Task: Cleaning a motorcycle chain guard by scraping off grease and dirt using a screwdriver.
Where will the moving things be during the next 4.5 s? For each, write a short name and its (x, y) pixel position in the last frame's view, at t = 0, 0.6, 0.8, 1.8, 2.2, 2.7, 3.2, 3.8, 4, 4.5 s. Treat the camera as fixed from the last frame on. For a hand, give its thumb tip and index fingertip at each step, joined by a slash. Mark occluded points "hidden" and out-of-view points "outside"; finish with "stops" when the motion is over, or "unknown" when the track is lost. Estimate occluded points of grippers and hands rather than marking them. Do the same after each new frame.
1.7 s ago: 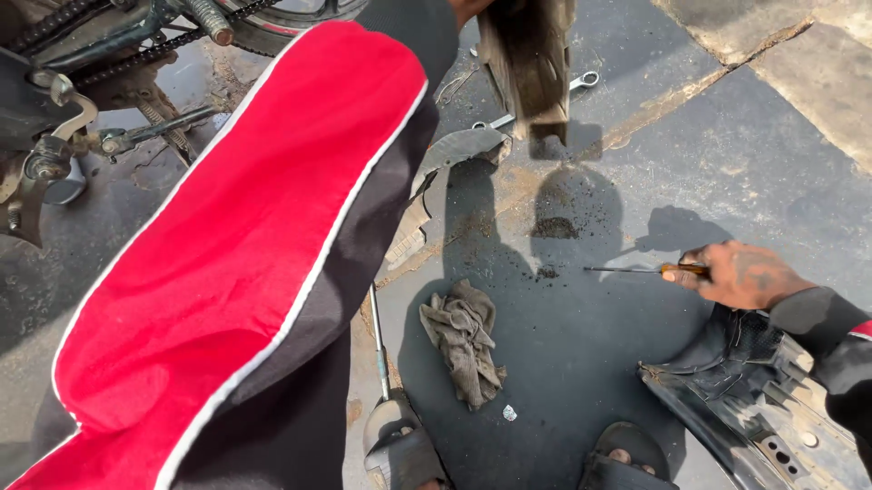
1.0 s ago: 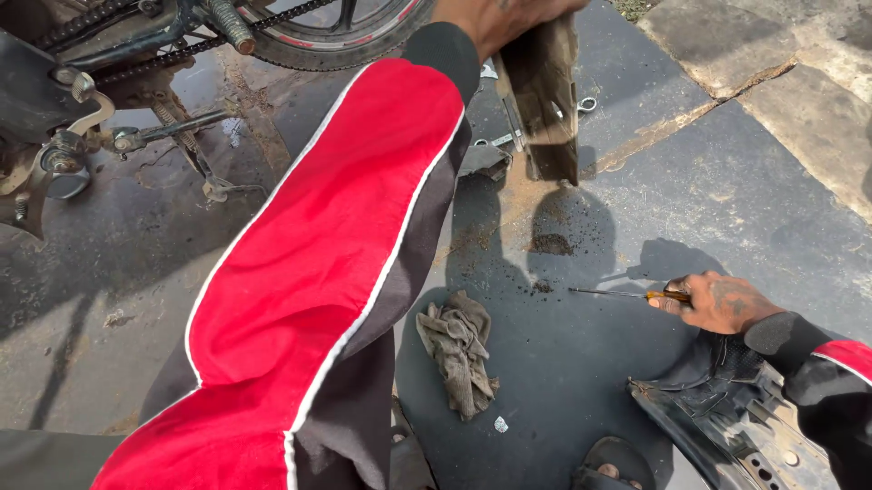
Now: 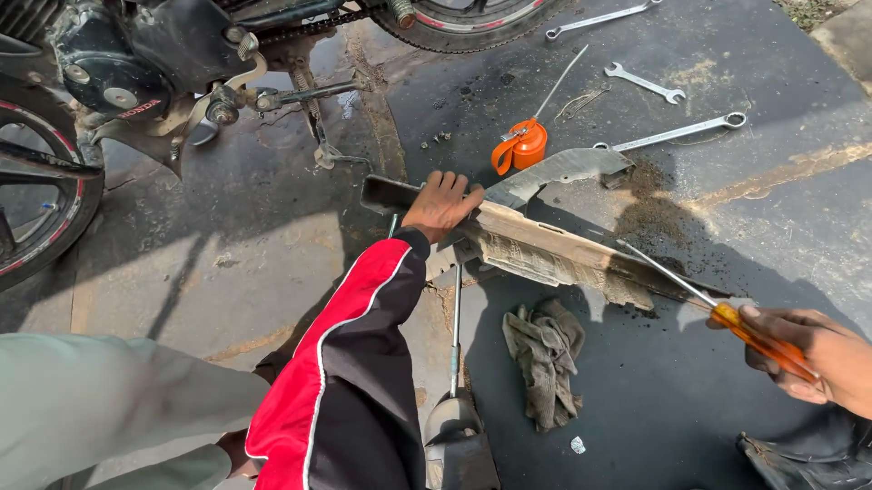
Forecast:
dirty motorcycle chain guard: (538, 245) (526, 222) (526, 222) (519, 239) (523, 237) (545, 230) (549, 232) stops
orange-handled screwdriver: (719, 310) (700, 255) (714, 289) (663, 290) (632, 279) (649, 266) (646, 271) (661, 284) (713, 295) (669, 287)
left hand: (457, 201)/(476, 188) (468, 181)/(475, 172) (463, 186)/(490, 170) (497, 217)/(516, 209) (502, 211)/(515, 208) (510, 208)/(517, 203) stops
right hand: (751, 316)/(738, 341) (741, 254)/(704, 276) (732, 293)/(730, 311) (675, 309)/(663, 283) (652, 303)/(635, 271) (671, 288)/(659, 253) (664, 290)/(655, 261) (675, 300)/(680, 283) (726, 322)/(741, 311) (680, 302)/(675, 274)

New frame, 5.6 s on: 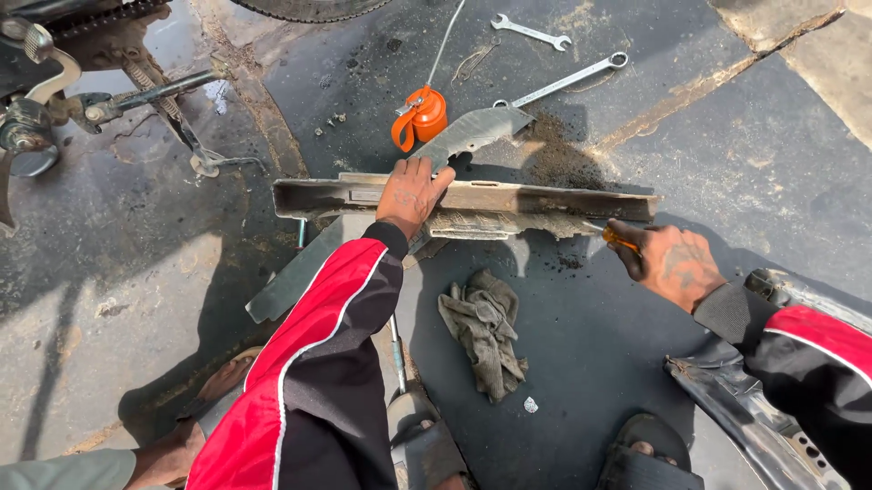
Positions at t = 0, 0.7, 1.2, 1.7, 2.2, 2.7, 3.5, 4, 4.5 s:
orange-handled screwdriver: (608, 234) (599, 231) (607, 222) (603, 215) (633, 218) (638, 236) (608, 229) (616, 222) (648, 217)
left hand: (425, 183)/(439, 172) (425, 183)/(437, 172) (425, 178)/(439, 171) (427, 173)/(436, 168) (431, 171)/(436, 169) (441, 173)/(439, 167) (435, 181)/(449, 169) (438, 181)/(449, 172) (437, 189)/(449, 169)
right hand: (618, 246)/(612, 218) (612, 253)/(607, 210) (619, 239)/(607, 204) (617, 232)/(615, 206) (641, 233)/(649, 210) (634, 242)/(638, 227) (611, 238)/(609, 238) (621, 233)/(624, 226) (646, 220)/(651, 224)

